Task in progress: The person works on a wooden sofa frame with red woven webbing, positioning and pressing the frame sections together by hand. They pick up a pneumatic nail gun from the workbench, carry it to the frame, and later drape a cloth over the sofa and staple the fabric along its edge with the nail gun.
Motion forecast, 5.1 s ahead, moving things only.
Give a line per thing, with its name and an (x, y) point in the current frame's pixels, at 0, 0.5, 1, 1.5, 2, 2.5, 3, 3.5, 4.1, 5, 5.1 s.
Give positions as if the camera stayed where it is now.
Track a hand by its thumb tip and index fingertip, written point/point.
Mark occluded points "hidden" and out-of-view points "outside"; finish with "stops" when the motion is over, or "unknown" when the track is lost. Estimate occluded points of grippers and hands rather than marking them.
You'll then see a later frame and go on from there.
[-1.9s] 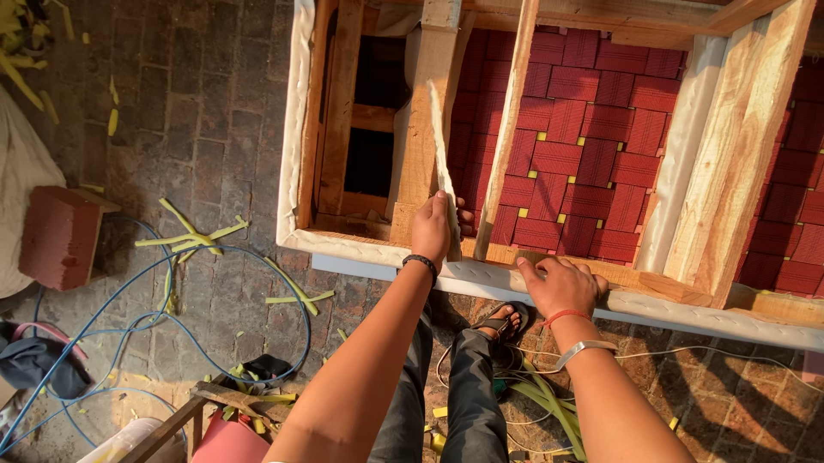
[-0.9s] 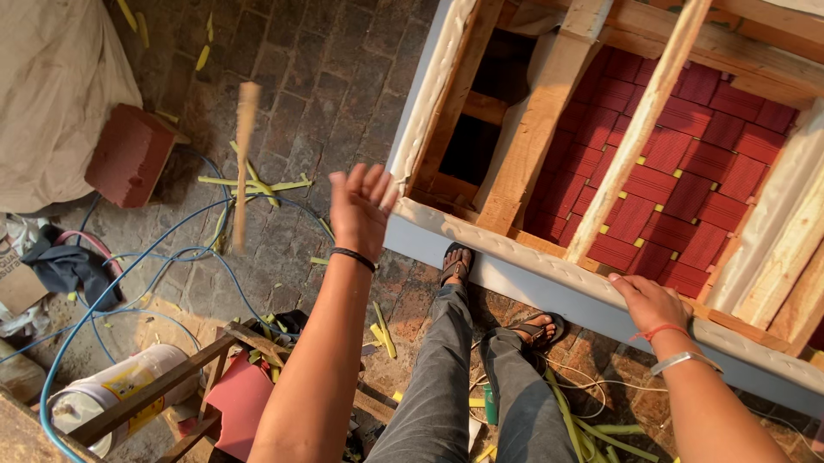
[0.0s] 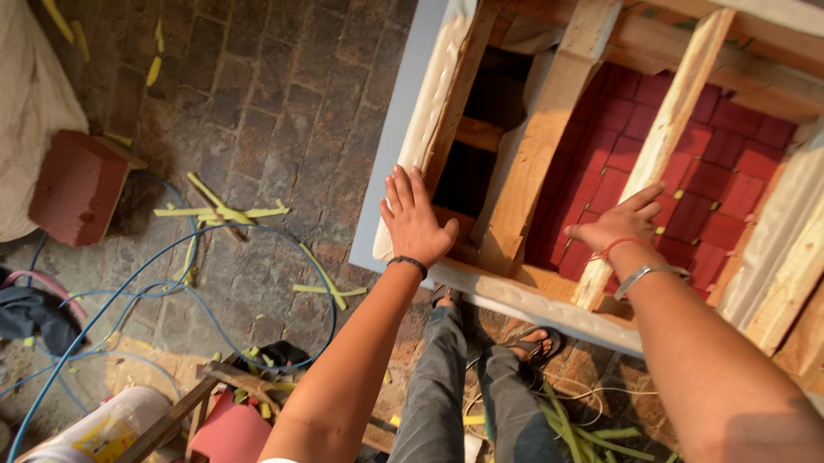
left hand: (453, 227)/(410, 173) (450, 246)/(429, 193) (445, 246)/(427, 191) (445, 248)/(428, 191) (445, 250)/(428, 192) (442, 251)/(427, 192) (443, 252)/(426, 191) (443, 249)/(425, 190) stops
right hand: (568, 228)/(671, 184) (559, 233)/(661, 193) (556, 232)/(656, 195) (556, 231)/(655, 193) (556, 231)/(657, 193) (557, 231)/(658, 194) (555, 231)/(657, 192) (555, 234)/(657, 190) (557, 232)/(649, 180) stops

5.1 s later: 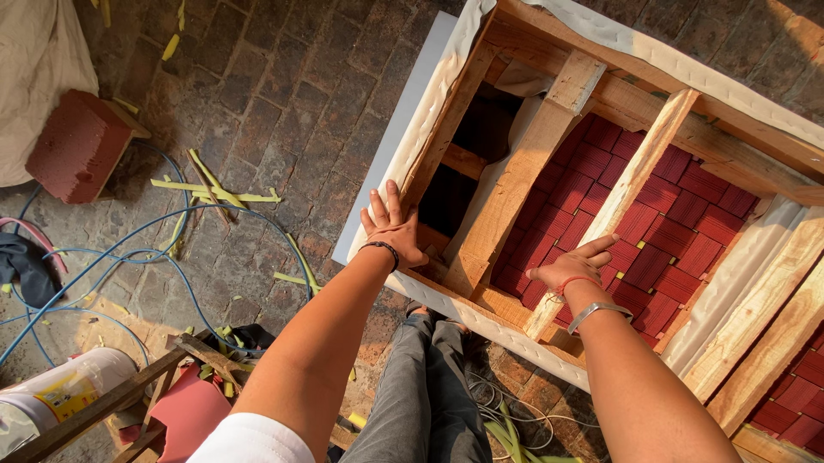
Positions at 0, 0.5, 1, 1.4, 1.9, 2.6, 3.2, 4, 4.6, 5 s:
left hand: (419, 263)/(412, 205) (420, 264)/(411, 206) (423, 267)/(411, 208) (427, 278)/(415, 218) (427, 288)/(420, 226) (393, 273)/(391, 255) (511, 388)/(527, 365) (571, 432)/(588, 419) outside outside
right hand: (529, 269)/(614, 236) (525, 270)/(616, 237) (524, 271)/(617, 241) (525, 266)/(620, 251) (442, 295)/(477, 291) (490, 335)/(508, 325) outside outside outside outside

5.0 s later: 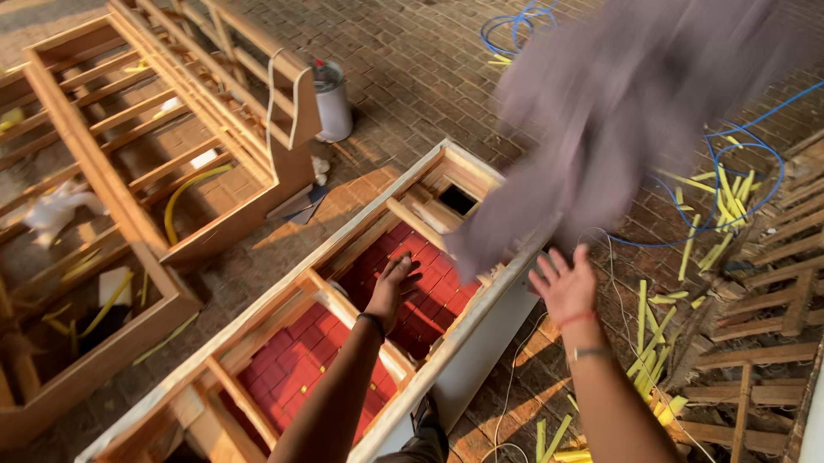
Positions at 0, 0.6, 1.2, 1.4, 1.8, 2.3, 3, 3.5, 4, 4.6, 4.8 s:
large mauve-grey cloth: (612, 116) (441, 236) (406, 284) (388, 263) (323, 255) (107, 221) (232, 378) (271, 361) (305, 317) (348, 264) (355, 249)
left hand: (405, 261)/(410, 255) (331, 305)/(326, 296) (383, 341)/(363, 336) (351, 397)/(330, 409) outside outside outside (401, 373)/(383, 357) (331, 378)/(334, 373) (331, 385)/(330, 380) (344, 363)/(343, 357)
right hand: (574, 248)/(562, 240) (490, 177)/(483, 181) (389, 277)/(377, 274) (373, 186)/(359, 190) (336, 101)/(314, 96) (320, 184)/(310, 180) (424, 292)/(416, 290) (397, 341)/(385, 340) (438, 208)/(423, 210) (466, 69)/(462, 68) (423, 41)/(420, 42)

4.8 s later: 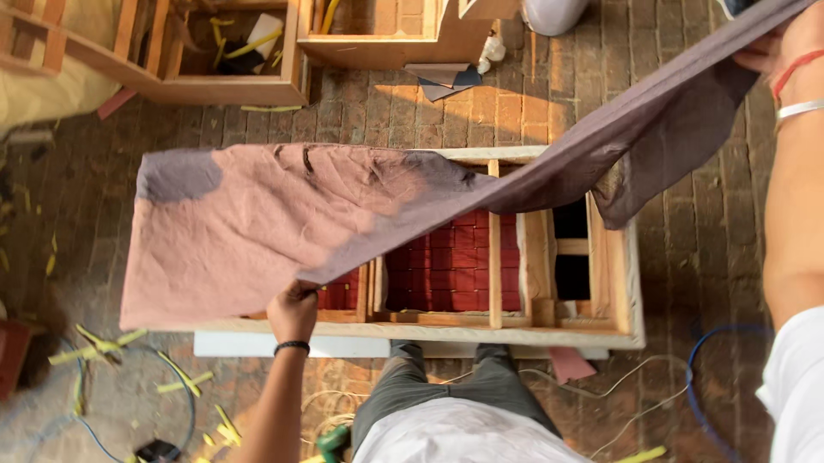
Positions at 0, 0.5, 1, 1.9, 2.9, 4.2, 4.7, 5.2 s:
large mauve-grey cloth: (418, 199) (456, 201) (436, 242) (255, 212) (255, 212) (261, 226) (248, 226) (286, 207)
blue pneumatic staple gun with air hose: hidden hidden hidden outside outside (93, 260) (127, 251) (164, 205)
left hand: (311, 291)/(316, 284) (347, 312)/(351, 307) (397, 353)/(399, 347) outside outside (163, 316)/(175, 314) (152, 304)/(152, 305) (193, 275)/(184, 273)
right hand: (757, 21)/(754, 16) outside/(820, 197) (716, 292)/(721, 292) (238, 349)/(231, 343) (174, 345)/(179, 341) (139, 251)/(130, 246) (173, 237)/(158, 234) (206, 202)/(203, 188)

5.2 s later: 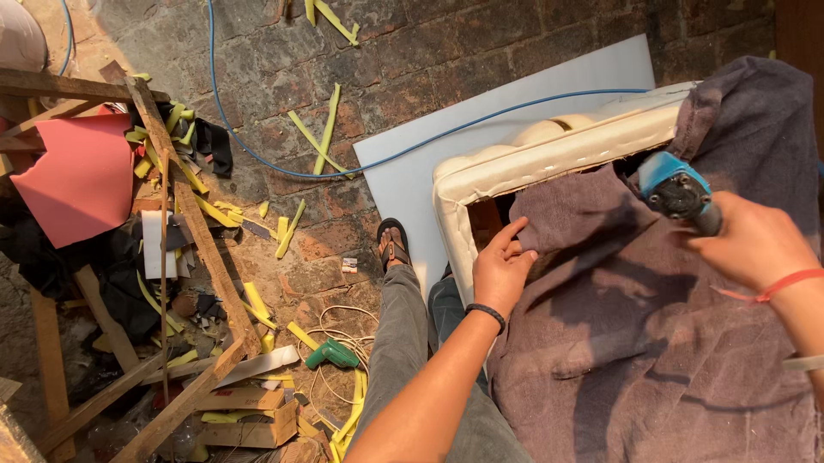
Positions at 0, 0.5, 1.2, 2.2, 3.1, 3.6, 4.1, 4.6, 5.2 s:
large mauve-grey cloth: (657, 315) (652, 289) (654, 275) (650, 267) (660, 249) (658, 276) (665, 276) (662, 268) (651, 249)
blue pneumatic staple gun with air hose: (680, 193) (513, 200) (558, 232) (494, 214) (509, 225) (518, 240) (525, 288) (538, 329) (528, 324)
left hand: (533, 256)/(526, 225) (500, 231)/(495, 224) (493, 214)/(490, 207) (461, 210)/(442, 206) (488, 278)/(487, 287) (496, 285)/(496, 298) (514, 329)/(513, 337) (517, 350)/(520, 352) (523, 374)/(517, 405)
right hand: (679, 242)/(703, 219) (529, 227)/(534, 207) (554, 268)/(567, 249) (501, 242)/(512, 229) (527, 250)/(530, 231) (543, 256)/(551, 238) (548, 295)/(545, 273) (566, 332)/(554, 308) (555, 323)/(551, 304)

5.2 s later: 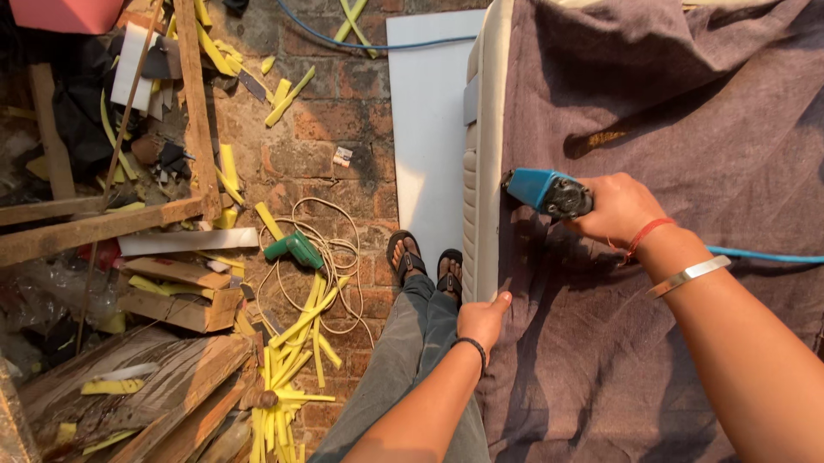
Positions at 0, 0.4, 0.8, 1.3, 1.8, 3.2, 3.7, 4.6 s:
large mauve-grey cloth: (663, 212) (657, 266) (656, 249) (660, 262) (653, 305) (638, 389) (631, 395) (627, 400)
blue pneumatic staple gun with air hose: (551, 194) (550, 231) (554, 256) (552, 288) (547, 315) (541, 386) (533, 417) (532, 436)
left hand: (506, 294)/(492, 325) (512, 291)/(497, 326) (515, 287)/(500, 315) (510, 327)/(505, 345) (513, 343)/(505, 358) (502, 422)/(494, 425) (503, 439)/(497, 442) (502, 444)/outside
right hand: (570, 221)/(569, 205) (573, 255)/(564, 233) (568, 285)/(569, 265) (569, 311)/(565, 291) (569, 339)/(558, 312) (559, 408)/(552, 384) (565, 440)/(546, 403) (543, 461)/(540, 436)

